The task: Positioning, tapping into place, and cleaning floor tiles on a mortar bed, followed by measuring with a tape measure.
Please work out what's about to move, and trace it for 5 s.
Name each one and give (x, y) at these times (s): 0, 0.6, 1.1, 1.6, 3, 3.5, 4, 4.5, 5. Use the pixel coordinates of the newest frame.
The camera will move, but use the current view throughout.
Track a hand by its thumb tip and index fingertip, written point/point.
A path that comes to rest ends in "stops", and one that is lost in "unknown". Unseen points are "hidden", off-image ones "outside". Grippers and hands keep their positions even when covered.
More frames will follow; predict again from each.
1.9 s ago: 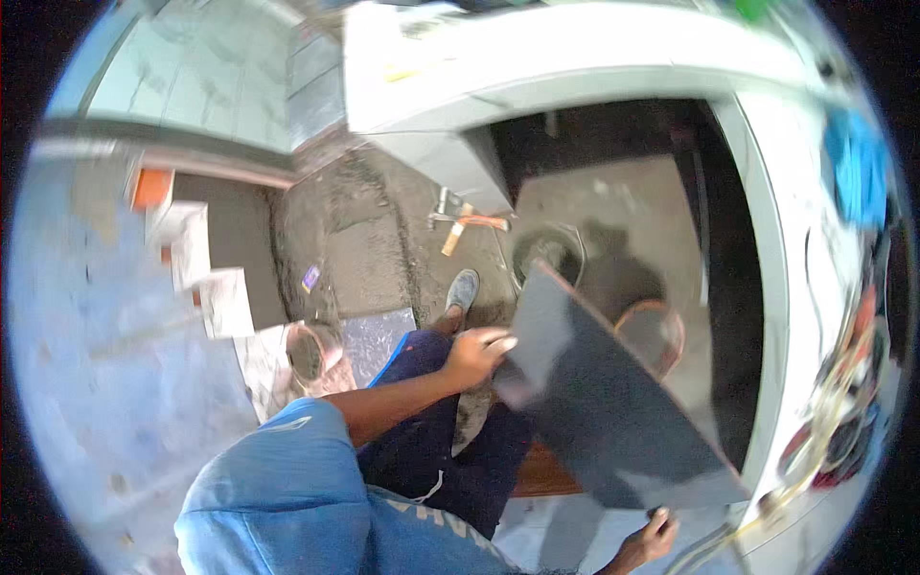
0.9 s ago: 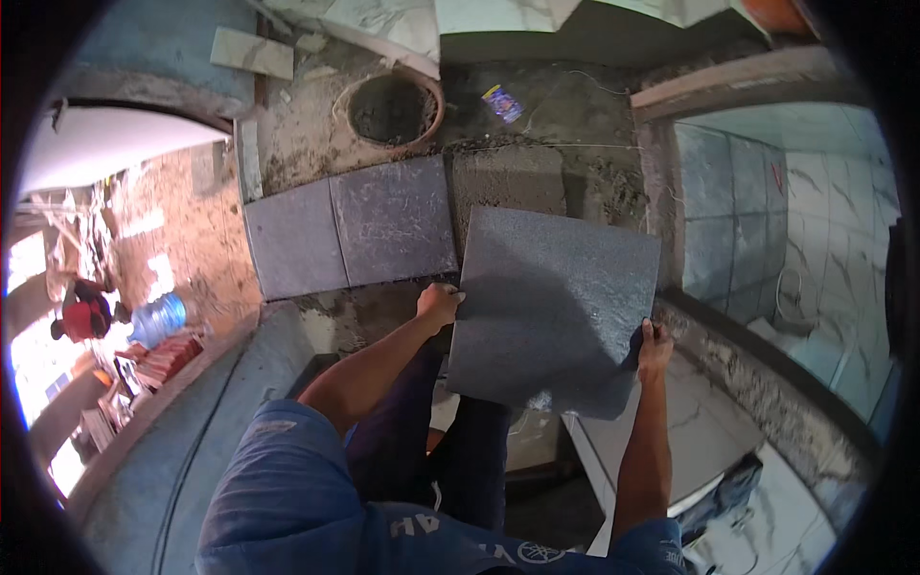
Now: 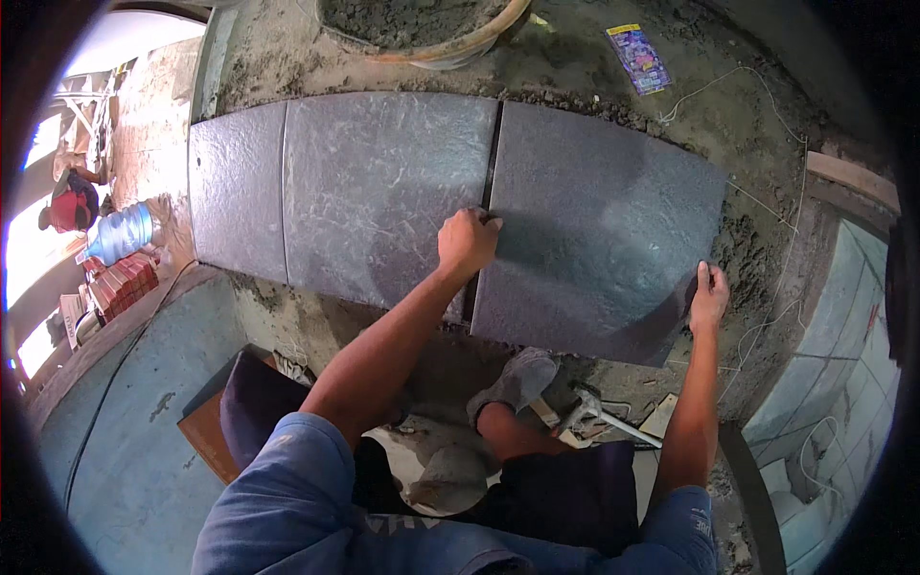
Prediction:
left hand: (500, 222)/(487, 221) (503, 216)/(481, 223) (503, 221)/(479, 224) (518, 228)/(489, 227) (479, 242)/(513, 168) (480, 232)/(530, 160) (479, 226)/(525, 153) stops
right hand: (704, 262)/(703, 270) (692, 250)/(694, 256) (687, 253)/(690, 260) (687, 257)/(690, 270) (671, 253)/(689, 258) (600, 388)/(628, 389) (534, 347)/(577, 327) (558, 417)/(551, 398) (528, 348)/(559, 335)

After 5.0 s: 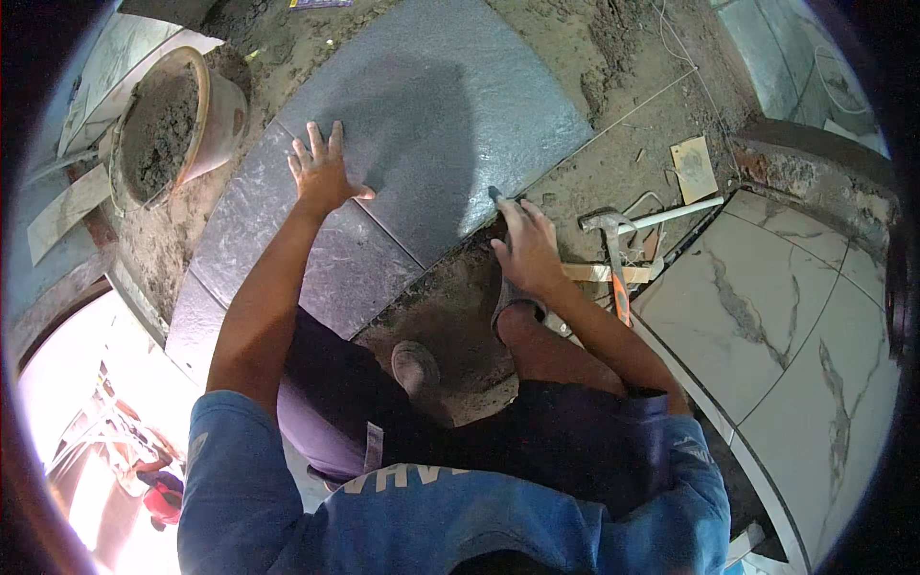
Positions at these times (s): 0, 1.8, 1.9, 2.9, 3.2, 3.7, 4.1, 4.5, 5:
claw hammer with orange handle: (615, 262) (615, 262) (615, 262) (602, 265) (609, 267) (678, 229) (415, 180) (332, 187) (204, 118)
left hand: (366, 196)/(337, 123) (399, 169)/(345, 126) (400, 167)/(347, 123) (391, 153)/(343, 120) (385, 144)/(334, 125) (386, 146)/(333, 127) (396, 143)/(343, 123) (396, 142)/(339, 123) (375, 121)/(313, 113)
right hand: (497, 237)/(504, 199) (410, 67)/(428, 9) (419, 76)/(437, 23) (613, 231)/(643, 206) (601, 269)/(628, 251) (687, 227)/(670, 230) (472, 185)/(488, 187) (446, 180)/(459, 176) (420, 115)/(417, 102)

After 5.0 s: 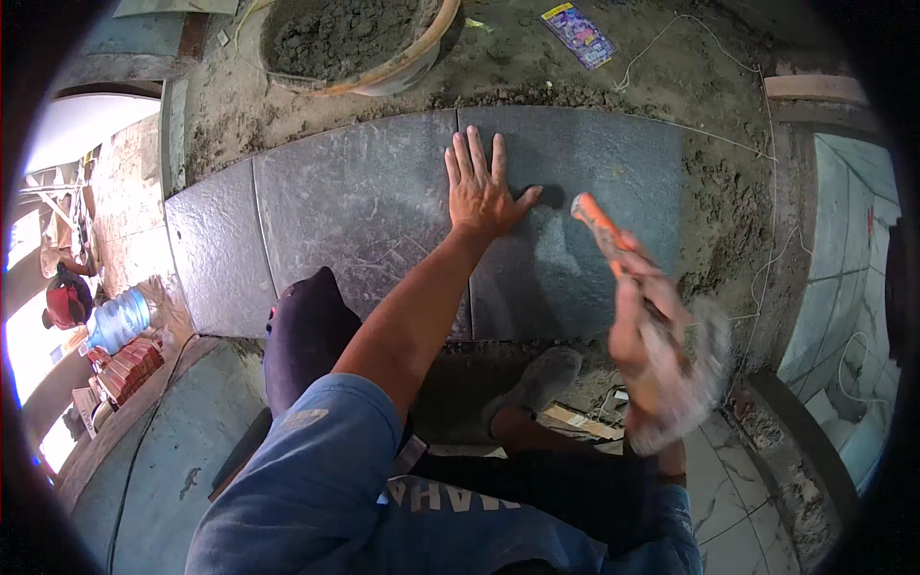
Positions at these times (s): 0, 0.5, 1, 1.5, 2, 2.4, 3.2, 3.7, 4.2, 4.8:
claw hammer with orange handle: (644, 302) (719, 274) (734, 250) (715, 291) (735, 408) (719, 440) (673, 338) (630, 361) (558, 397) (556, 394)
right hand: (614, 278)/(617, 261) (651, 252)/(654, 249) (666, 223)/(674, 206) (659, 257)/(679, 234) (705, 343)/(692, 338) (731, 321)/(724, 327) (648, 295)/(675, 263) (606, 300)/(612, 288) (533, 365)/(536, 358) (598, 326)/(598, 315)

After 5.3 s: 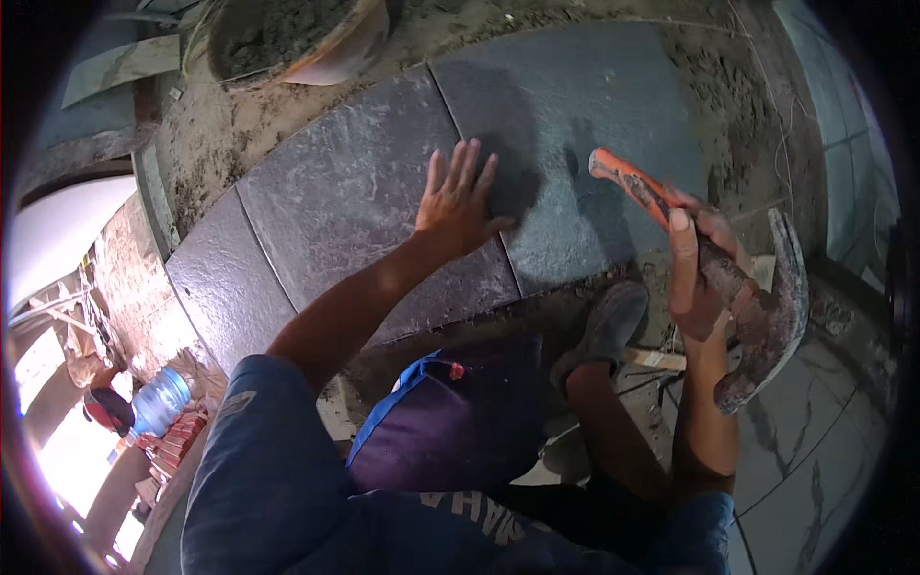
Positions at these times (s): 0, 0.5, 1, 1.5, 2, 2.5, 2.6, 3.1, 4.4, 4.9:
claw hammer with orange handle: (704, 256) (656, 284) (711, 264) (714, 217) (702, 211) (733, 230) (748, 217) (747, 185) (735, 168) (707, 253)
left hand: (513, 218)/(492, 147) (511, 277)/(488, 190) (512, 265)/(487, 180) (513, 207)/(533, 108) (579, 83)/(556, 29) (589, 75)/(559, 20) (589, 73)/(558, 18) unknown
right hand: (679, 209)/(670, 197) (618, 261)/(620, 241) (678, 223)/(673, 214) (696, 180)/(695, 172) (673, 170)/(681, 158) (719, 189)/(709, 180) (740, 179)/(726, 169) (732, 145)/(720, 140) (724, 131)/(714, 122) (696, 218)/(691, 210)

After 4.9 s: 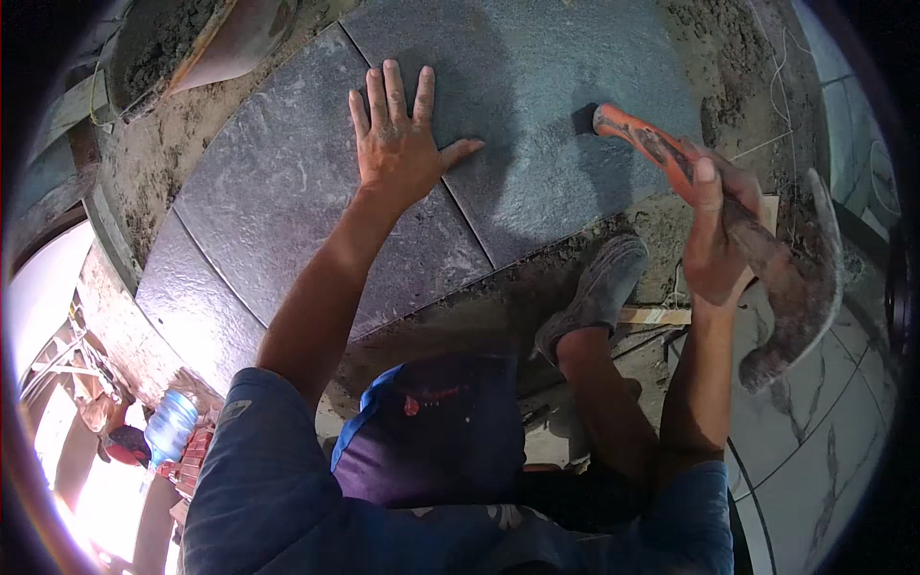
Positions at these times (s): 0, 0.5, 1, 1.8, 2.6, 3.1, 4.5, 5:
claw hammer with orange handle: (722, 213) (671, 317) (730, 264) (797, 269) (761, 253) (791, 383) (659, 296) (683, 312)
right hand: (706, 168)/(696, 156) (634, 283)/(637, 269) (710, 227)/(697, 199) (795, 225)/(781, 215) (756, 211)/(732, 204) (783, 348)/(770, 331) (658, 280)/(663, 288) (683, 328)/(677, 342)

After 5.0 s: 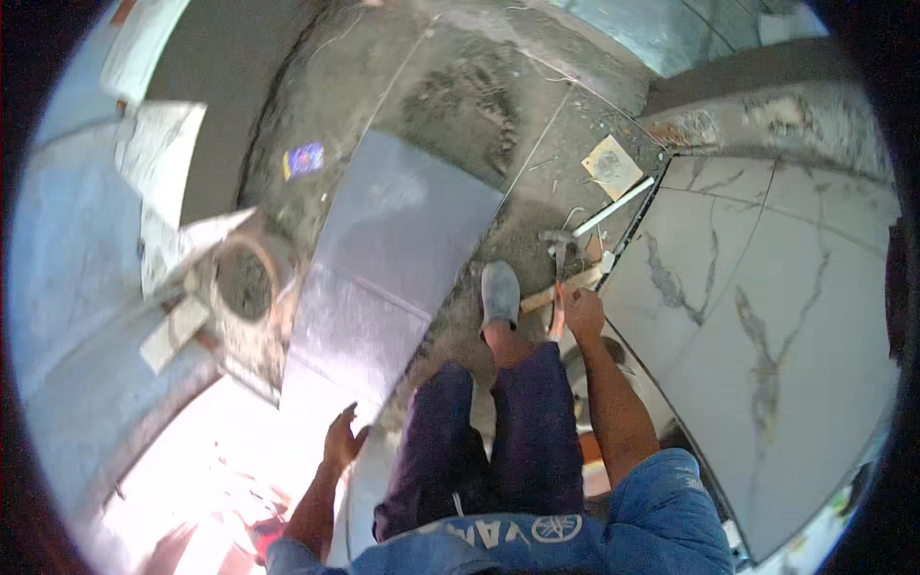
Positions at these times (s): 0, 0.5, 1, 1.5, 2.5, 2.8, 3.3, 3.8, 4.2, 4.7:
left hand: (368, 429)/(352, 403) (403, 533)/(385, 512) (434, 562)/(422, 549) (481, 570)/(478, 553) (449, 568)/(450, 556) (447, 545)/(447, 535) (368, 385)/(344, 389) (361, 359)/(338, 370) (361, 358)/(338, 369) (357, 349)/(332, 356)
right hand: (563, 289)/(576, 298) (607, 407)/(619, 382) (543, 460)/(558, 426) (558, 409)/(578, 378) (621, 486)/(613, 456) (552, 483)/(567, 455) (357, 316)/(342, 287) (381, 320)/(361, 291) (393, 328)/(377, 299) (340, 258)/(324, 228)

